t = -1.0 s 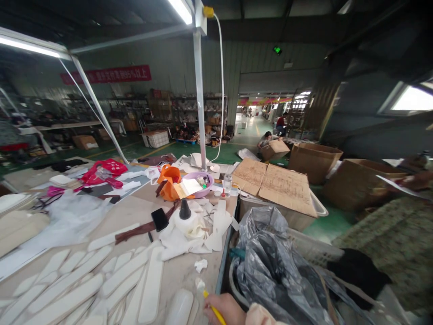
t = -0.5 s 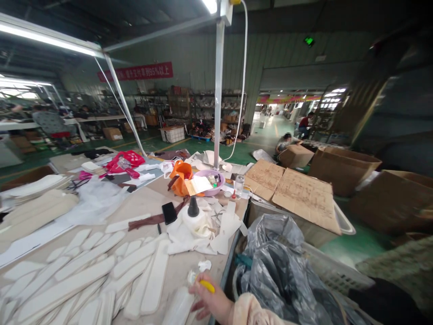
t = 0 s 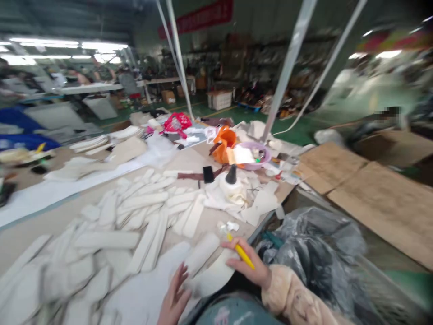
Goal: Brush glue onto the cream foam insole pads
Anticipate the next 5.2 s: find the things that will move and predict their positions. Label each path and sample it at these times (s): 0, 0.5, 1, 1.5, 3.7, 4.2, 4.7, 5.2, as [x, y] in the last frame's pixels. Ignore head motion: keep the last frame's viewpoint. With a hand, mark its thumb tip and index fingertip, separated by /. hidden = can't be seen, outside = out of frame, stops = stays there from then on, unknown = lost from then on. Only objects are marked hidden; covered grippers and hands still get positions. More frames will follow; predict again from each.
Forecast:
yellow glue brush: [242, 254] [235, 251] [217, 238] [216, 237] [217, 244] [218, 236] [206, 239] [186, 218]
cream foam insole pad: [213, 275] [207, 276] [194, 261] [194, 261] [191, 262] [199, 251] [179, 265] [163, 262]
left hand: [189, 284]/[188, 267] [185, 300]/[180, 302] [172, 289]/[166, 287] [170, 289]/[166, 287] [170, 281]/[168, 283] unknown
right hand: [231, 264]/[233, 252] [225, 256]/[227, 246] [209, 242]/[211, 236] [210, 240]/[211, 235] [213, 248]/[211, 240] [215, 244]/[213, 234] [196, 247]/[201, 241] [167, 233]/[178, 219]

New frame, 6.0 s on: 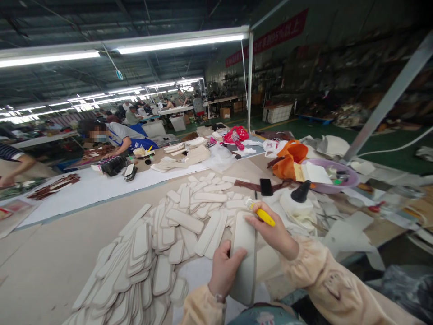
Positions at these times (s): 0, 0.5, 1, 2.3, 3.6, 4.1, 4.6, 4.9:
yellow glue brush: [264, 215] [272, 208] [275, 205] [304, 209] [262, 206] [247, 214] [291, 239] [314, 253]
cream foam insole pad: [244, 255] [252, 249] [254, 245] [283, 255] [250, 248] [200, 227] [199, 204] [199, 195]
left hand: [245, 249]/[241, 252] [246, 258]/[258, 263] [254, 280]/[256, 267] [292, 285]/[296, 284] [243, 275]/[250, 274] [196, 222]/[201, 222] unknown
right hand: [249, 217]/[255, 214] [256, 209]/[263, 207] [260, 207]/[267, 204] [289, 208]/[292, 208] [249, 208]/[253, 205] [238, 216]/[242, 213] [279, 234]/[283, 235] [304, 246]/[300, 246]

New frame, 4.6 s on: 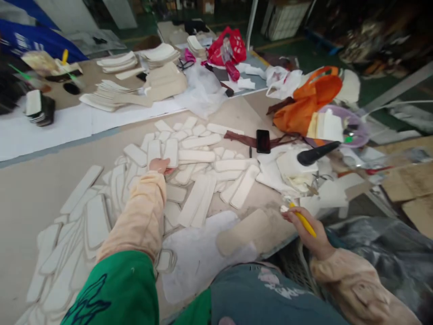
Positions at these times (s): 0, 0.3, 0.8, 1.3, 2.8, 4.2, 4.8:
yellow glue brush: [303, 220] [323, 233] [345, 197] hidden [337, 204] [261, 241] [292, 232]
cream foam insole pad: [176, 169] [173, 154] stops
right hand: [290, 214]/[289, 211] [313, 225]/[304, 220] [332, 189]/[322, 192] unknown

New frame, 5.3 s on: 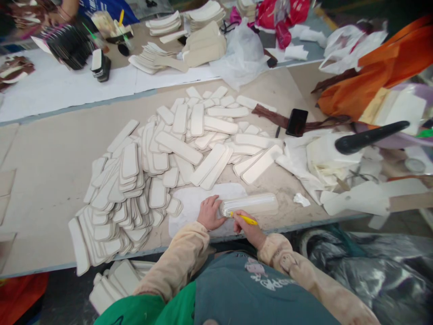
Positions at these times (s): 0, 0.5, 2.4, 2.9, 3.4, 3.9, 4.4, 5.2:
yellow glue brush: [246, 219] [281, 216] hidden hidden hidden [311, 239] [288, 209] [281, 201]
cream foam insole pad: [217, 168] [217, 168] [215, 164] [216, 161] [258, 207] [257, 237] [249, 207] [247, 205]
left hand: [226, 219]/[223, 203] [225, 218]/[223, 202] [207, 162]/[207, 162] [207, 161]/[208, 161] [231, 192]/[229, 195] [236, 243]/[234, 241] [223, 209]/[219, 209] [222, 208]/[220, 208]
right hand: [236, 215]/[233, 220] [269, 209]/[267, 213] unknown

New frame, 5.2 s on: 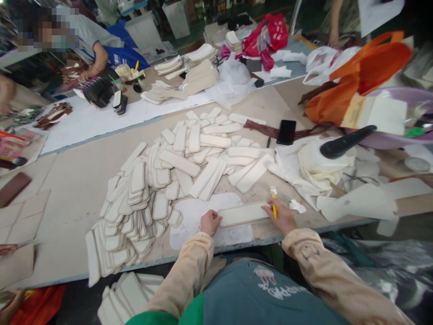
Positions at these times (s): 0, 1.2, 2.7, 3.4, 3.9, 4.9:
yellow glue brush: [274, 209] [246, 226] [287, 207] [305, 161] [321, 162] [354, 164]
cream foam insole pad: [242, 214] [237, 214] [245, 211] [244, 222] [251, 231] [275, 226]
left hand: [219, 218]/[217, 218] [219, 216]/[216, 215] [222, 223]/[218, 219] [234, 249]/[242, 239] [242, 265]/[246, 246] [262, 269]/[267, 252]
right hand: [264, 206]/[268, 204] [243, 226]/[242, 221] [271, 203]/[274, 195] [271, 172]/[285, 155] [280, 176]/[297, 160] [304, 181]/[323, 161]

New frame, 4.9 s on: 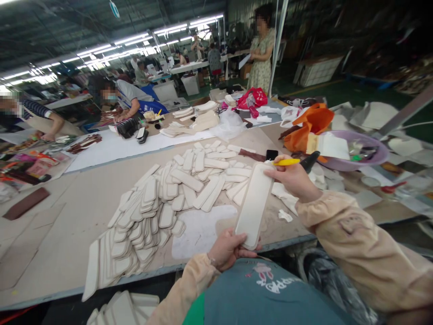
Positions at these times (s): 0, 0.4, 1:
yellow glue brush: [286, 162] [294, 164] [299, 167]
cream foam insole pad: [254, 205] [261, 205] [269, 208]
left hand: [248, 236]/[253, 231] [258, 242]/[257, 233] [265, 241]/[266, 236]
right hand: [265, 172]/[276, 164] [273, 173]/[282, 165] [279, 175]/[288, 168]

